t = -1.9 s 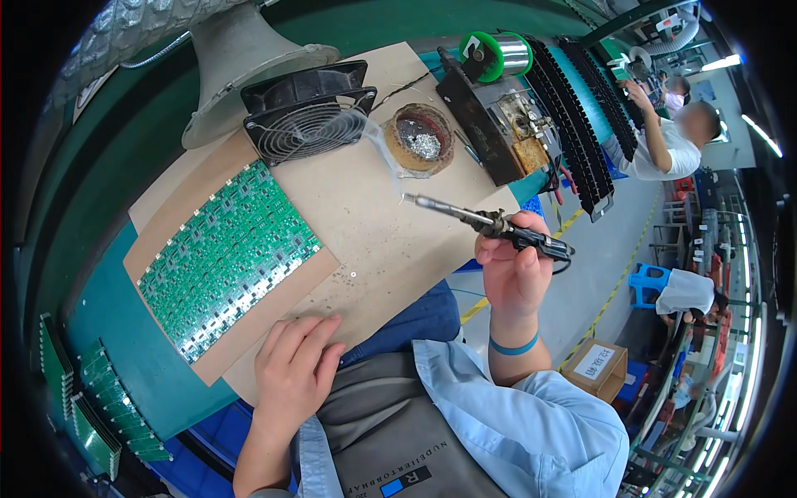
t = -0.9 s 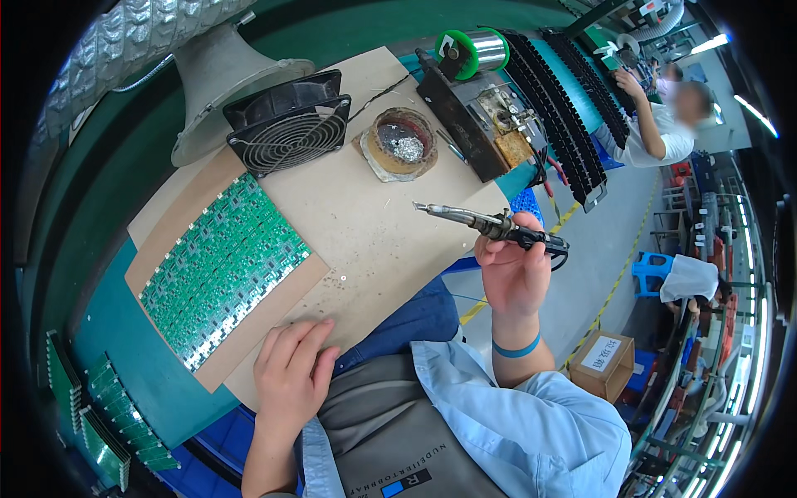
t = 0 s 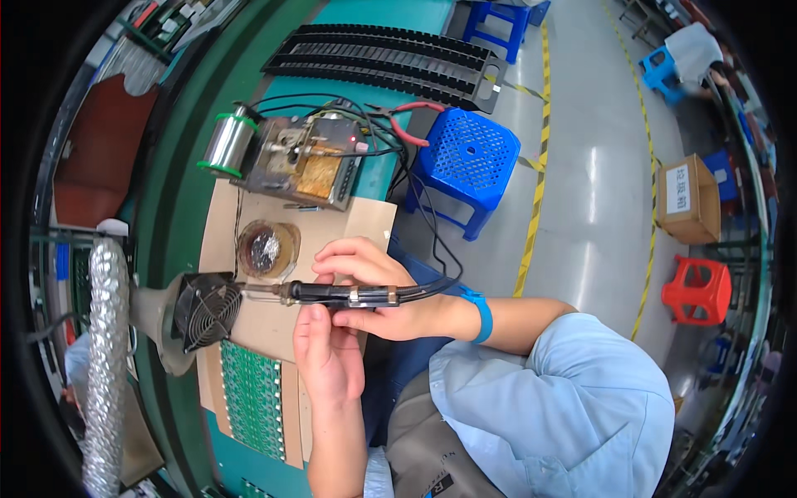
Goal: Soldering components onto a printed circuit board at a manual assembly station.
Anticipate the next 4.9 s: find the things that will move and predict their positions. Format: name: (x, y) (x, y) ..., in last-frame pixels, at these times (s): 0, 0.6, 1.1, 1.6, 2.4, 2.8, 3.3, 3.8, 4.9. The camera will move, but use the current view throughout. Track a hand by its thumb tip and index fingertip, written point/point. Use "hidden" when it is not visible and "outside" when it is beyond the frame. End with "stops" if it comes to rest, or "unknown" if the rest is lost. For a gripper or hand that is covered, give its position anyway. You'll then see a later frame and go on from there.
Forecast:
black soldering iron with solder feed tube: (326, 294) (336, 266) (337, 266) (339, 264) (338, 268) (340, 264) (339, 265) (347, 266) (342, 222)
left hand: (304, 307)/(323, 275) (321, 275)/(332, 246) (323, 277)/(335, 245) (326, 276)/(340, 244) (328, 281)/(341, 247) (331, 276)/(345, 244) (330, 277)/(343, 246) (340, 279)/(348, 248) (365, 390)/(342, 364)
right hand: (335, 310)/(322, 265) (374, 165)/(362, 146) (370, 168)/(361, 143) (369, 169)/(360, 141) (371, 168)/(364, 144) (375, 164)/(364, 143) (375, 162)/(366, 142) (390, 215)/(369, 185) (364, 242)/(345, 198)

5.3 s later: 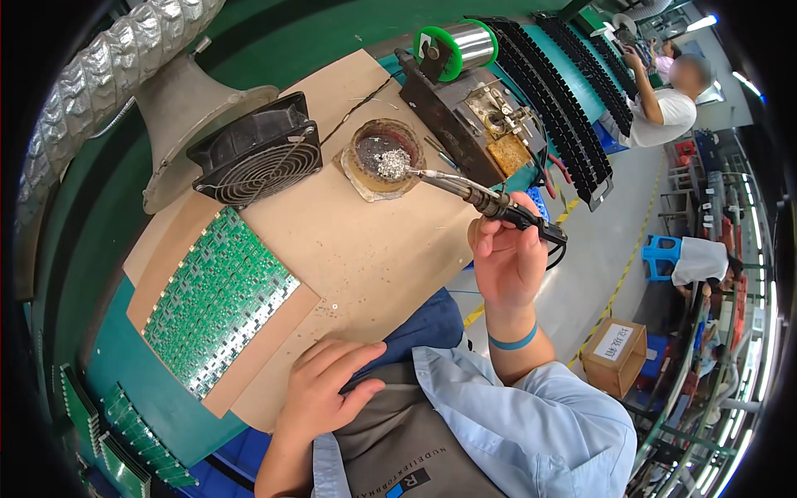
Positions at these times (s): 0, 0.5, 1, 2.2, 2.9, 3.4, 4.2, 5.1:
black soldering iron with solder feed tube: (496, 205) (495, 209) (490, 242) (488, 250) (489, 241) (484, 246) (503, 260) (481, 270)
right hand: (541, 239)/(510, 190) (533, 243)/(510, 195) (470, 257)/(485, 225) (531, 274)/(501, 235) (526, 274)/(507, 230) (473, 268)/(488, 235) (555, 279)/(516, 238) (518, 325)/(508, 258)

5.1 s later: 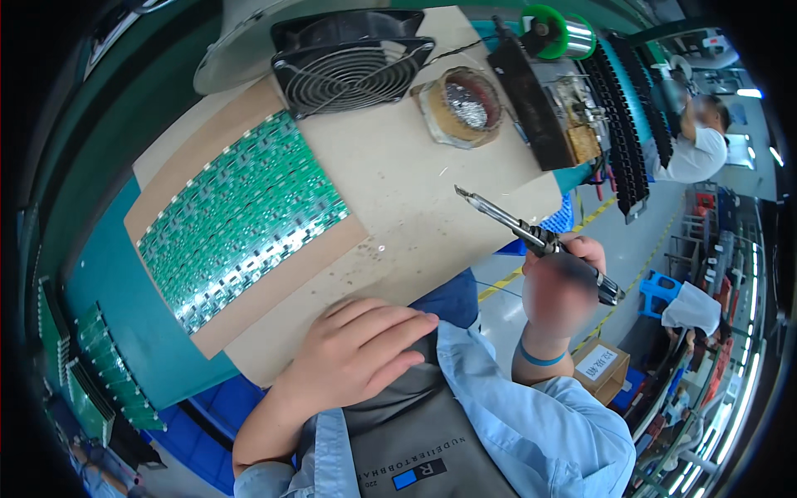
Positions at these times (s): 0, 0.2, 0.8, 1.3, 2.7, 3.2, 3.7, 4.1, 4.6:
black soldering iron with solder feed tube: (543, 243) (516, 252) (462, 263) (449, 265) (434, 261) stops
left hand: (411, 354)/(425, 320) (361, 325)/(369, 288) (306, 263)/(327, 223) (307, 258)/(327, 221) (307, 255)/(326, 223) unknown
right hand: (572, 304)/(568, 239) (518, 307)/(537, 249) (461, 309)/(477, 259) (449, 315)/(462, 263) (436, 308)/(447, 256) (437, 308)/(447, 255) unknown

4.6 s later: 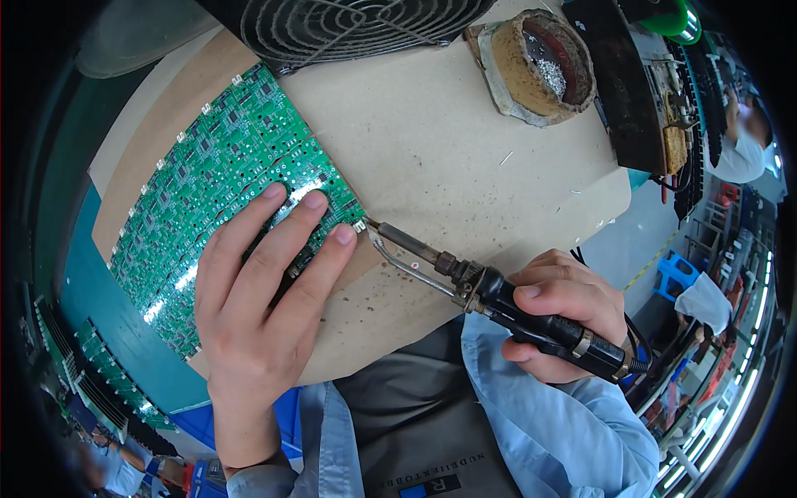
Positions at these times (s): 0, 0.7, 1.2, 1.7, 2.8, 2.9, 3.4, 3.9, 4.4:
black soldering iron with solder feed tube: (494, 294) (489, 299) (492, 302) (489, 300) (628, 244) (648, 245) (624, 213) (622, 223) (620, 224)
right hand: (492, 352)/(515, 288) (487, 359)/(510, 302) (486, 361)/(510, 307) (484, 358)/(508, 301) (609, 318)/(655, 260) (608, 295)/(653, 247) (640, 274)/(642, 211) (652, 277)/(635, 209) (645, 277)/(640, 210)

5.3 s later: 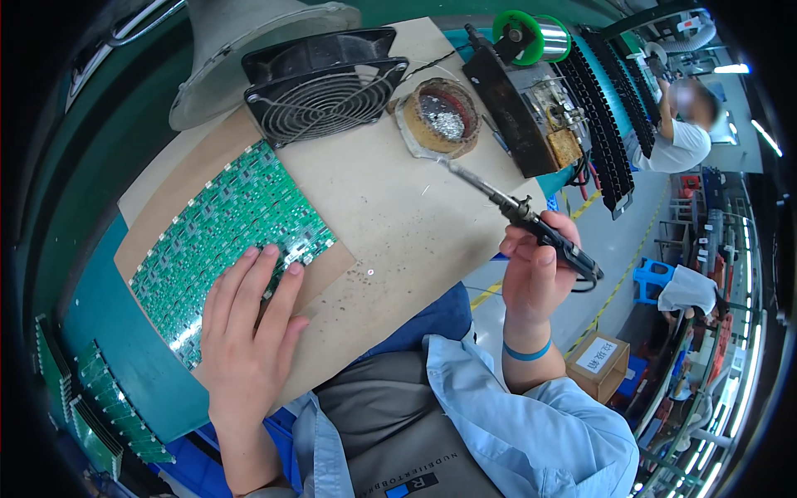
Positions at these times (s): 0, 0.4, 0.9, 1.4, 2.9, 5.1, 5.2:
black soldering iron with solder feed tube: (528, 220) (522, 214) (435, 292) (407, 305) hidden (523, 220) (520, 209)
right hand: (548, 256)/(547, 210) (505, 244)/(536, 210) (436, 342)/(457, 293) (413, 350)/(420, 304) unknown

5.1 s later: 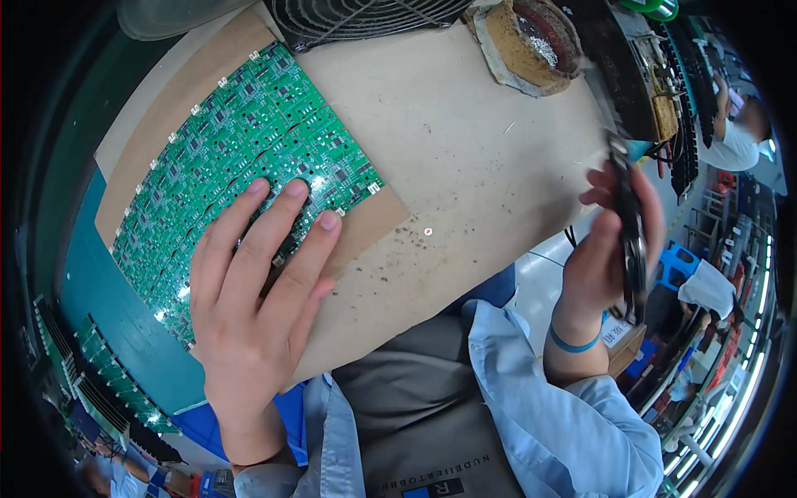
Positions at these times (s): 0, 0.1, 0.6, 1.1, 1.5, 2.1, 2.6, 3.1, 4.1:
black soldering iron with solder feed tube: (624, 193) (618, 177) (499, 295) (447, 316) (439, 309) stops
left hand: (316, 282)/(329, 220) (318, 282)/(329, 220) (290, 301)/(277, 242) (296, 293)/(299, 240) (297, 290)/(300, 239) unknown
right hand: (618, 244)/(646, 183) (610, 212)/(628, 160) (487, 357)/(530, 304) (443, 380)/(462, 320) (439, 369)/(455, 309) (438, 374)/(459, 303) (440, 361)/(453, 311) (439, 361)/(452, 308) (446, 372)/(462, 303)

